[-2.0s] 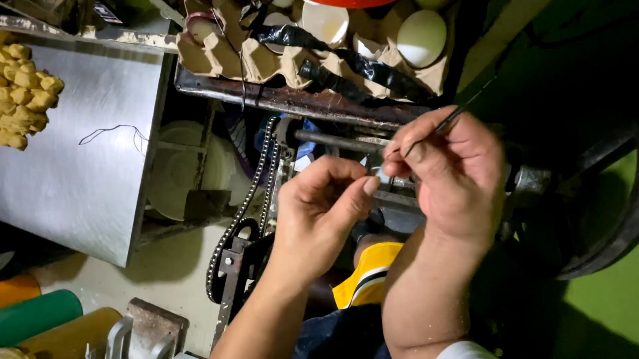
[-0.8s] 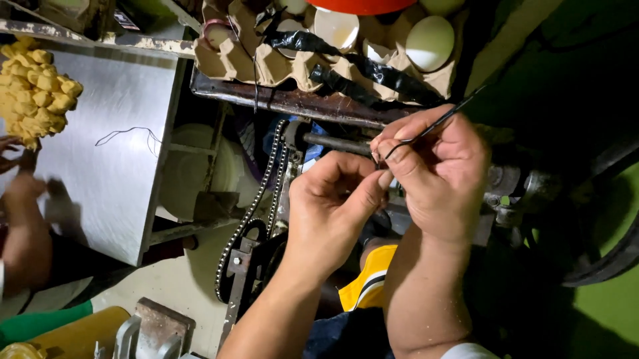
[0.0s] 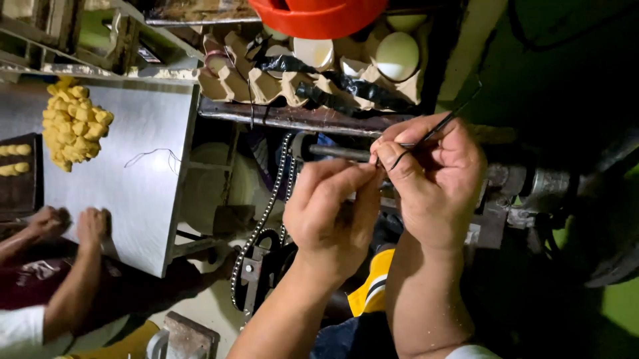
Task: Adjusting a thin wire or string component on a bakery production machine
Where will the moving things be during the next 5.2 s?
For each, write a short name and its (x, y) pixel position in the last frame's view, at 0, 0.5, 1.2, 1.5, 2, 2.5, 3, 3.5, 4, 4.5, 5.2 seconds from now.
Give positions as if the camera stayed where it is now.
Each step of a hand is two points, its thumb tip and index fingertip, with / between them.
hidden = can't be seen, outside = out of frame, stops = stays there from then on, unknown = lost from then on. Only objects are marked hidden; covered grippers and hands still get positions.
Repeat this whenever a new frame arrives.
thin black wire: (437, 128) (438, 133) (431, 129) (423, 120) (458, 117) (469, 114) (455, 116) (454, 114) (439, 117) (443, 119) (445, 121)
left hand: (378, 172)/(366, 170) (385, 179)/(384, 148) (381, 157)/(371, 162) (389, 154)/(389, 154) (434, 159)/(431, 156) (455, 162)/(463, 163) (445, 163)/(431, 179) (408, 134)/(411, 162) (390, 126)/(427, 129) (435, 153)/(427, 164) (423, 157)/(425, 162)
right hand: (382, 144)/(407, 144) (387, 150)/(408, 149) (381, 175)/(403, 150) (398, 157)/(422, 161) (439, 154)/(446, 147) (449, 164)/(455, 161) (447, 156)/(437, 147) (457, 135)/(447, 145) (453, 152)/(445, 145) (443, 145)/(446, 150) (446, 148)/(429, 152)

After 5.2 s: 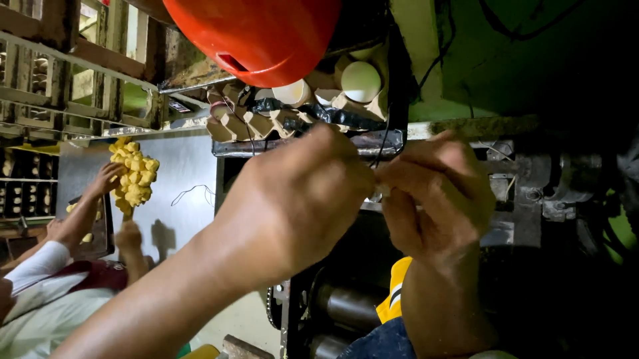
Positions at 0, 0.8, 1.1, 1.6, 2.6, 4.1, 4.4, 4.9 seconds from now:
left hand: (362, 178)/(367, 181) (363, 193)/(366, 195) (359, 192)/(357, 186) (365, 186)/(359, 201) (360, 181)/(375, 197) (354, 201)/(343, 206) (337, 207)/(333, 214) (352, 200)/(353, 192)
right hand: (398, 162)/(381, 168) (382, 164)/(380, 166) (382, 164)/(376, 175) (394, 161)/(393, 160) (387, 175)/(379, 173) (367, 183)/(371, 179) (364, 187)/(363, 183) (368, 185)/(366, 176)

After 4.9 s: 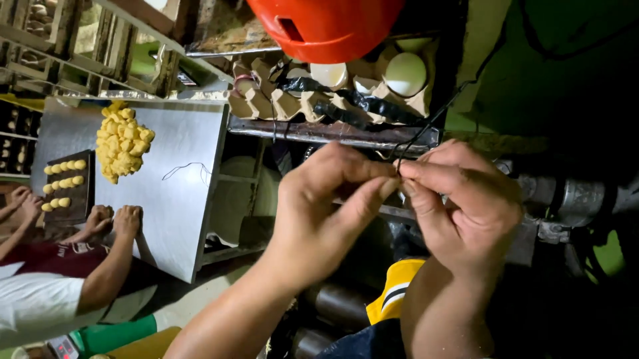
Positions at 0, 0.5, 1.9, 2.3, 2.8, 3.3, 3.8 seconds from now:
thin black wire: (419, 134) (431, 126) (421, 126) (424, 121) (417, 120) (418, 122) (413, 123)
left hand: (391, 187)/(391, 180) (394, 175)/(376, 190) (384, 155)/(384, 146) (383, 157)/(382, 144) (369, 151)/(371, 152) (376, 147)/(381, 150) (376, 151)/(375, 163)
right hand: (407, 176)/(404, 167) (405, 172)/(398, 172) (401, 160)/(420, 155) (398, 159)/(409, 154) (389, 159)/(389, 155) (398, 149)/(398, 147) (391, 141)/(391, 147)

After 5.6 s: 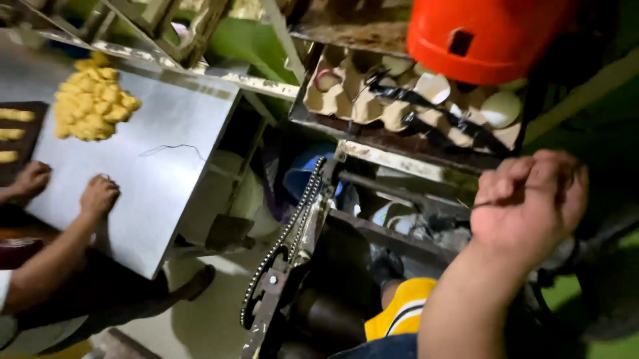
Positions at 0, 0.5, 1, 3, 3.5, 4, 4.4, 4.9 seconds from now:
thin black wire: (509, 197) (562, 142) (540, 158) hidden (539, 195) (553, 196) (549, 188) (543, 186)
right hand: (530, 162)/(542, 164) (542, 128)/(548, 131) (525, 132)/(531, 132) (607, 206)/(586, 189) (544, 184)/(548, 182) (539, 194)/(526, 189) (529, 199)/(519, 191) (530, 203)/(520, 196)

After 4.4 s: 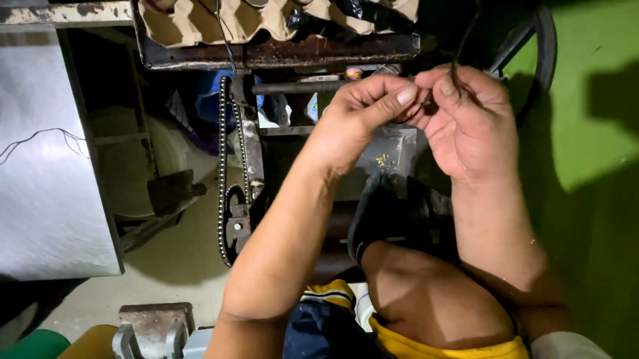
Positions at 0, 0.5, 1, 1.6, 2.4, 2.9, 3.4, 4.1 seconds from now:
thin black wire: (454, 68) (449, 65) (420, 70) (420, 56) (415, 86) (417, 98) (408, 101) (407, 103)
short black tape strip: (321, 27) (321, 27) (321, 27) (381, 75) (415, 117) (422, 124) (417, 128) (418, 127)
left hand: (410, 96)/(419, 97) (418, 112)/(421, 111) (399, 112)/(401, 111) (405, 106)/(396, 117) (396, 131)/(384, 115) (401, 137)/(380, 124) (402, 139)/(385, 119) (398, 134)/(386, 118)
right hand: (438, 83)/(428, 78) (439, 85)/(429, 79) (350, 51)/(353, 21) (391, 86)/(399, 77) (423, 119)/(437, 114) (432, 122)/(437, 118) (425, 132)/(434, 126) (404, 126)/(421, 123)

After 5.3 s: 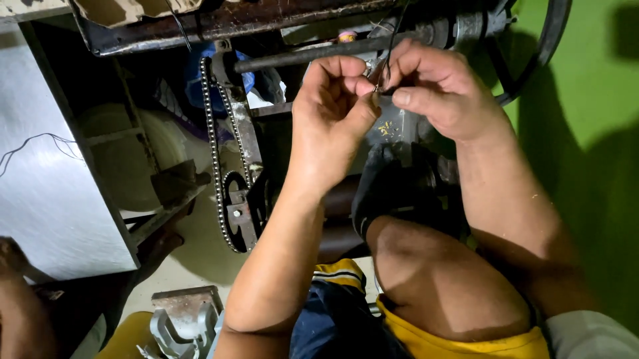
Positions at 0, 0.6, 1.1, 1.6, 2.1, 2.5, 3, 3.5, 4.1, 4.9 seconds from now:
thin black wire: (386, 62) (387, 63) (379, 64) (392, 61) (386, 58) (387, 58) (378, 56) (390, 55) (386, 48) (380, 51)
short black tape strip: (378, 74) (379, 87) (368, 88) (378, 82) (378, 86) (379, 87) (370, 83) (364, 75) (370, 80) (371, 90)
left hand: (375, 98)/(361, 71) (373, 99)/(360, 73) (369, 104)/(347, 77) (378, 94)/(376, 102) (371, 94)/(371, 108) (375, 96)/(377, 104) (366, 95)/(365, 104) (368, 98)/(371, 95) (364, 96)/(369, 95) (364, 96)/(364, 102)
right hand: (395, 97)/(392, 89) (386, 91)/(390, 78) (370, 86)/(371, 75) (382, 87)/(384, 73) (394, 87)/(406, 49) (386, 92)/(382, 86) (381, 87)/(372, 68) (385, 86)/(387, 89) (390, 85)/(371, 70) (375, 97)/(377, 86)

